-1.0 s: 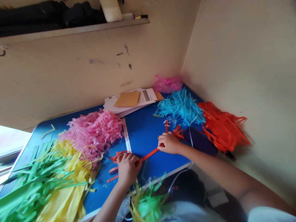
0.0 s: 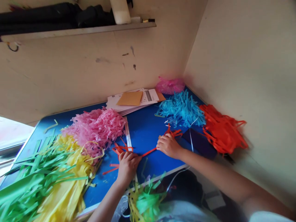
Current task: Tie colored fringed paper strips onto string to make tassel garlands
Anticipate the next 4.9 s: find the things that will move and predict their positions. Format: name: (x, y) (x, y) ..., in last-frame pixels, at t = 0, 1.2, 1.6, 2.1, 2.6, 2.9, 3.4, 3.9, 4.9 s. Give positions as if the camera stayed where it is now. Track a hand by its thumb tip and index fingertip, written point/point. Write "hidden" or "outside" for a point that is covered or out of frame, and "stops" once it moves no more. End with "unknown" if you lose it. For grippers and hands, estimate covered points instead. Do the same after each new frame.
orange-red fringed paper tassel: (148, 152) (145, 161) (160, 182) (148, 177) (149, 192) (150, 185) (149, 186) (147, 199) (148, 191)
left hand: (140, 158)/(142, 158) (141, 159)/(147, 158) (146, 168)/(149, 167) (137, 164)/(138, 164) (145, 163)/(146, 162) (146, 163)/(147, 163) (147, 168)/(150, 168) (151, 174)/(150, 168) (149, 175)/(152, 175)
right hand: (156, 147)/(158, 148) (147, 157)/(147, 159) (149, 165)/(151, 165) (164, 131)/(162, 131) (171, 126)/(170, 126) (151, 161)/(150, 161) (150, 163)/(150, 163) (150, 172)/(152, 170) (153, 170)/(152, 173)

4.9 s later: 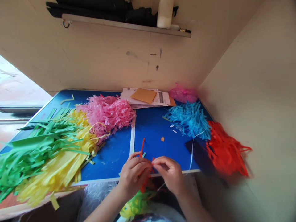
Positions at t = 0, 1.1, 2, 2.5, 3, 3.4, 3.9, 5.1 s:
orange-red fringed paper tassel: (146, 180) (149, 184) (145, 185) (152, 189) (167, 182) (157, 190) stops
blue fringed paper tassel: hidden hidden hidden hidden hidden (217, 118) (139, 192) (140, 188)
white garland string: (191, 160) (189, 167) (160, 189) (173, 162) (188, 157) (189, 156) (155, 169) (150, 163)
left hand: (150, 166)/(153, 167) (153, 164)/(151, 162) (151, 163)/(149, 163) (158, 170)/(158, 171) (171, 190)/(173, 190) (165, 169)/(167, 167) (145, 160)/(146, 160) (147, 163)/(146, 164)
right hand: (154, 163)/(153, 165) (213, 127)/(212, 129) (155, 163)/(157, 171) (191, 147)/(190, 153) (208, 113)/(206, 114) (214, 115)/(213, 113) (156, 162)/(154, 158) (151, 159)/(149, 150)

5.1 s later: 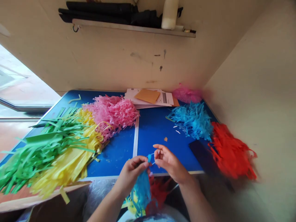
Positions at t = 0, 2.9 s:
left hand: (150, 162)/(148, 164) (110, 167)/(109, 165)

